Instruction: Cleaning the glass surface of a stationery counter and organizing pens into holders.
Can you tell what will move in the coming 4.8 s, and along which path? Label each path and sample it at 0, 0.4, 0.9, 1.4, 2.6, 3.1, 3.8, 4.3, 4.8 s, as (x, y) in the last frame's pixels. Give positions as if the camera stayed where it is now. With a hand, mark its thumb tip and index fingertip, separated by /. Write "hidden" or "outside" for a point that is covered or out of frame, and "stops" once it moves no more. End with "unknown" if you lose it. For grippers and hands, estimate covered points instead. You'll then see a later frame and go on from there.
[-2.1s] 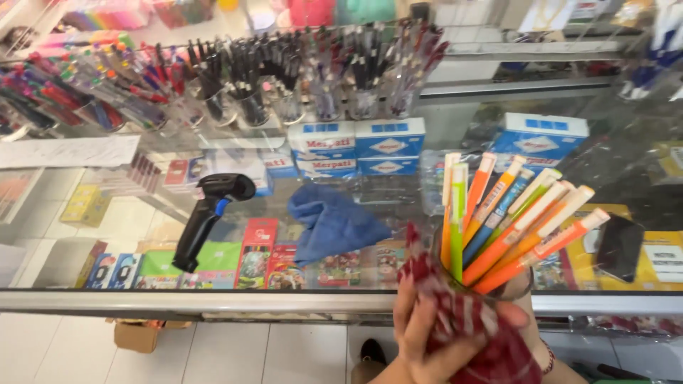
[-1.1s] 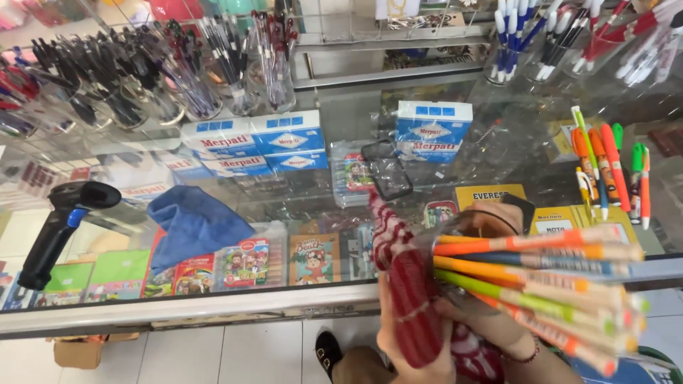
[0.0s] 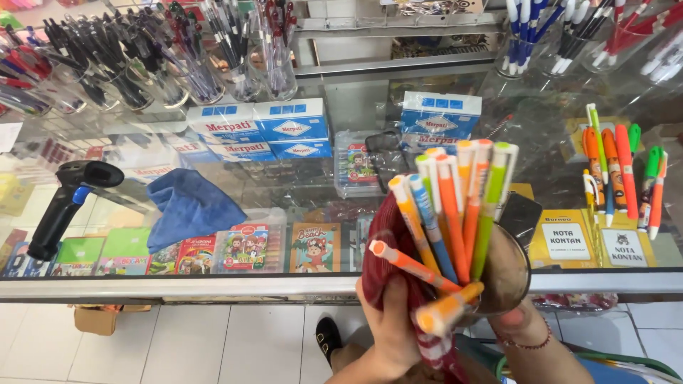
glass of white-capped pens: (470, 261) (468, 241) (473, 244) (434, 207) (314, 64) (319, 66) (319, 78) stops
red checked cloth: (397, 267) (411, 276) (409, 246) (318, 256) hidden hidden hidden hidden hidden
yellow pen with white clip: (591, 199) (591, 199) (591, 199) (591, 199) (591, 199) (591, 199) (591, 199) (591, 199) (571, 167)
left hand: (398, 278)/(403, 249) (428, 271)/(411, 223) (394, 227)/(406, 198) (319, 278)/(310, 262) unknown
right hand: (478, 225)/(448, 204) (453, 259)/(468, 205) (451, 298)/(450, 228) (422, 241)/(433, 192) (302, 86)/(326, 57) (307, 93)/(339, 58) (610, 171)/(627, 148) (613, 185)/(625, 187) (627, 191)/(631, 197)

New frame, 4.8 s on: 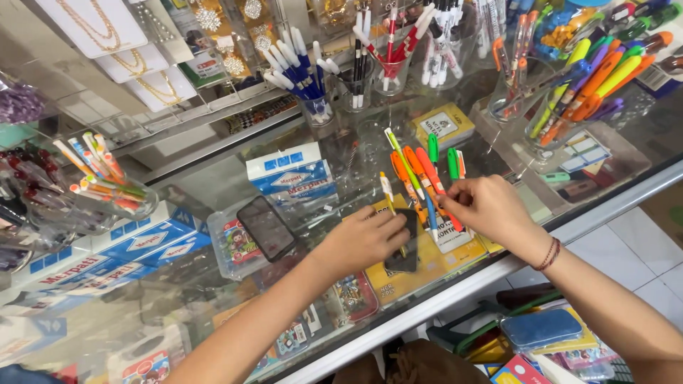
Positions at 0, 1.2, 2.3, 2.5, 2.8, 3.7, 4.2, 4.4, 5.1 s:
glass of multicolored pens: (566, 112) (566, 112) (577, 123) (583, 133) (573, 167) (566, 182) (565, 181) (565, 191) (565, 191)
thick coral-red pen: (438, 187) (438, 187) (445, 190) (446, 188) (484, 141) (575, 175) stops
green-capped patterned pen: (455, 176) (454, 190) (472, 199) (472, 199) (472, 199) (472, 199) (470, 188) (500, 145) (636, 160)
green-capped patterned pen: (434, 158) (434, 158) (434, 158) (434, 158) (434, 158) (434, 158) (434, 158) (434, 158) (434, 176)
slim orange pen with white cap: (462, 171) (466, 211) (470, 203) stops
yellow pen with white clip: (390, 199) (419, 215) stops
left hand: (390, 245)/(401, 236) (421, 191)/(410, 172) (444, 186)/(429, 151) (441, 169)/(432, 145) (456, 120)/(461, 99) (523, 129)/(515, 115) (477, 154)/(472, 142) (492, 128)/(489, 117) (554, 117)/(560, 94)
right hand: (443, 202)/(452, 203) (458, 198)/(466, 167) (541, 141)/(586, 95) (549, 152)/(582, 115) (541, 193)/(570, 147) (525, 215)/(554, 158) (529, 222)/(562, 153) (577, 237)/(623, 147) (602, 163)/(639, 123)

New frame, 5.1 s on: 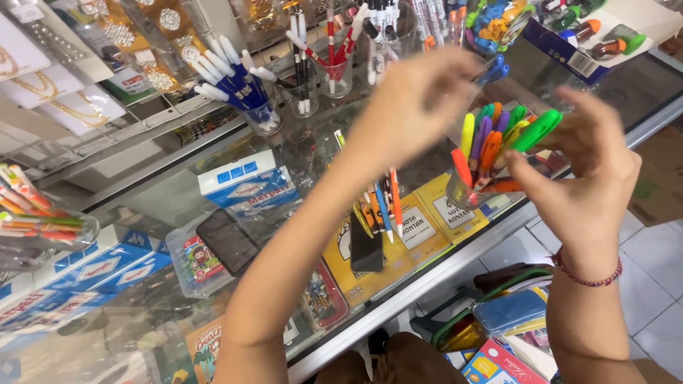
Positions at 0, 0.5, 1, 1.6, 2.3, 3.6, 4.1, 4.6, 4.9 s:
glass of clear pens with orange and blue caps: (454, 80) (454, 80) (454, 80) (454, 80) (454, 80) (478, 91) (503, 137) (537, 199) (564, 248)
green-capped patterned pen: (525, 142) (499, 162) (507, 161) (513, 113) stops
green-capped patterned pen: (383, 176) (383, 179) (460, 144) (496, 140) (483, 163) stops
pair of thick orange patterned pens: (374, 208) (374, 208) (374, 208) (374, 208) (374, 208) (374, 208) (374, 208) (374, 208) (368, 182)
left hand: (465, 104)/(468, 82) (382, 140)/(379, 134) (438, 112)/(441, 90) (490, 113)/(490, 94) (477, 135)/(477, 126) (367, 151)/(345, 151) (363, 162)/(355, 148) (357, 172)/(360, 151) (355, 174)/(349, 154)
right hand: (510, 145)/(536, 105) (513, 154)/(518, 128) (516, 152)/(521, 137) (532, 145)/(539, 135) (511, 150)/(512, 135) (478, 111)/(473, 68) unknown

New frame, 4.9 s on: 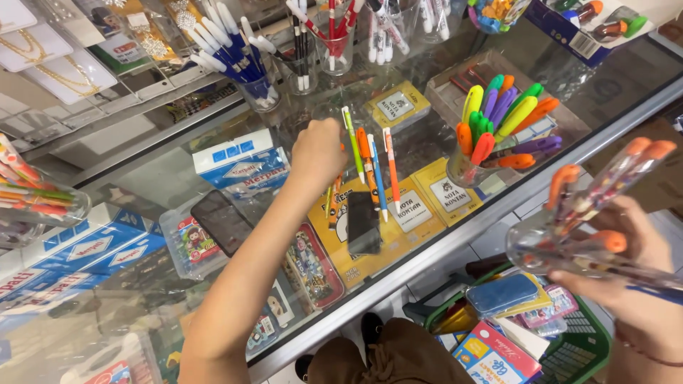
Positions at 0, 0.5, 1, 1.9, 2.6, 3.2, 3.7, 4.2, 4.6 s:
glass of clear pens with orange and blue caps: (555, 240) (494, 236) (479, 232) (487, 238) (482, 244) (511, 249) (512, 246) (453, 210) (424, 195)
pair of thick orange patterned pens: (354, 165) (369, 163) (376, 175) (343, 102) (366, 80) (510, 96) (522, 142) stops
slim orange pen with white cap: (392, 171) (392, 171) (392, 171) (392, 171) (392, 171) (392, 171) (392, 171) (382, 179) (373, 135)
left hand: (345, 159)/(339, 138) (370, 126)/(362, 130) (373, 130)/(371, 124) (330, 65)/(328, 57) (338, 44)/(344, 32) (513, 88)/(529, 75) (489, 138)/(515, 100) (394, 147)/(378, 135) (370, 143)/(359, 141)
right hand: (555, 268)/(597, 192) (485, 266)/(511, 206) (465, 258)/(494, 200) (476, 263)/(505, 209) (481, 263)/(509, 214) (504, 269)/(538, 225) (505, 266)/(547, 215) (429, 238)/(473, 186) (398, 211)/(445, 166)

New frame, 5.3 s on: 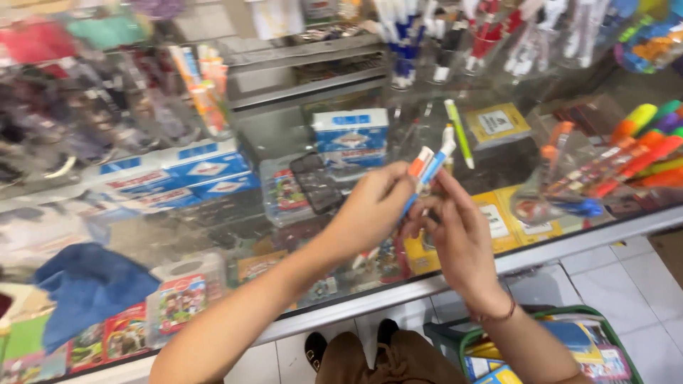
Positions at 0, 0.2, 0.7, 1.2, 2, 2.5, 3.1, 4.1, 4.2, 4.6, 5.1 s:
slim blue pen with white cap: (425, 179) (347, 174) (138, 43) (142, 74) hidden hidden hidden hidden hidden hidden hidden
slim orange pen with white cap: (411, 179) (331, 180) (108, 77) (140, 69) hidden hidden hidden hidden hidden hidden hidden
slim lime-green pen with white cap: (459, 133) (459, 133) (459, 133) (459, 133) (459, 133) (456, 116) (427, 158) (417, 178) (395, 157) (179, 57) (173, 72)
yellow pen with white clip: (448, 144) (448, 144) (448, 144) (448, 144) (448, 144) (453, 165) (421, 184) (332, 180) (288, 180) (127, 237) (60, 256)
left hand: (409, 174)/(419, 193) (347, 188)/(359, 192) (114, 71)/(104, 54) (169, 70)/(155, 54) (198, 68)/(186, 66) (185, 96)/(177, 69) (412, 155)/(410, 134) (316, 168)/(324, 159) (271, 173)/(279, 160) (100, 234)/(86, 207) (18, 255)/(13, 226)
right hand: (441, 212)/(450, 171) (371, 180)/(359, 169) (204, 37)/(212, 16) (184, 59)/(182, 45) (218, 73)/(211, 57) (445, 124)/(466, 108) (415, 149)/(415, 150) (416, 162)/(409, 138) (394, 152)/(388, 131) (197, 55)/(195, 41) (178, 65)/(178, 42)

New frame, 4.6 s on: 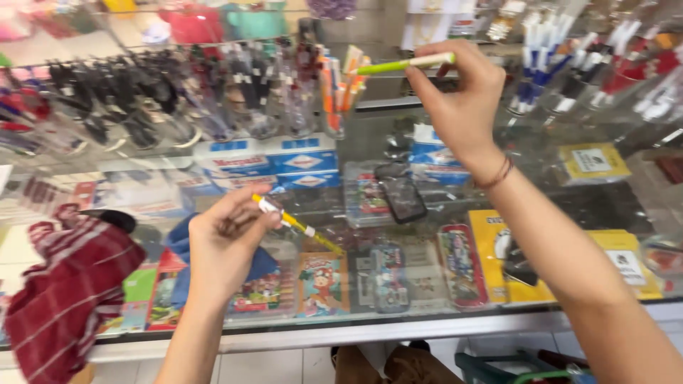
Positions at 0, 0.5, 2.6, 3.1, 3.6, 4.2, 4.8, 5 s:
blue cloth: (219, 258) (219, 258) (219, 258) (326, 266) (469, 276) outside outside outside
slim lime-green pen with white cap: (406, 65) (340, 76) hidden hidden hidden hidden hidden hidden
yellow pen with white clip: (297, 224) (217, 230) hidden hidden hidden hidden hidden hidden
left hand: (275, 217)/(270, 189) (193, 223)/(192, 195) (307, 159)/(297, 129) unknown
right hand: (417, 66)/(425, 53) (355, 70)/(359, 50) outside (679, 271)/outside outside outside/(682, 285) (615, 369)/(575, 324) (566, 352)/(540, 337)

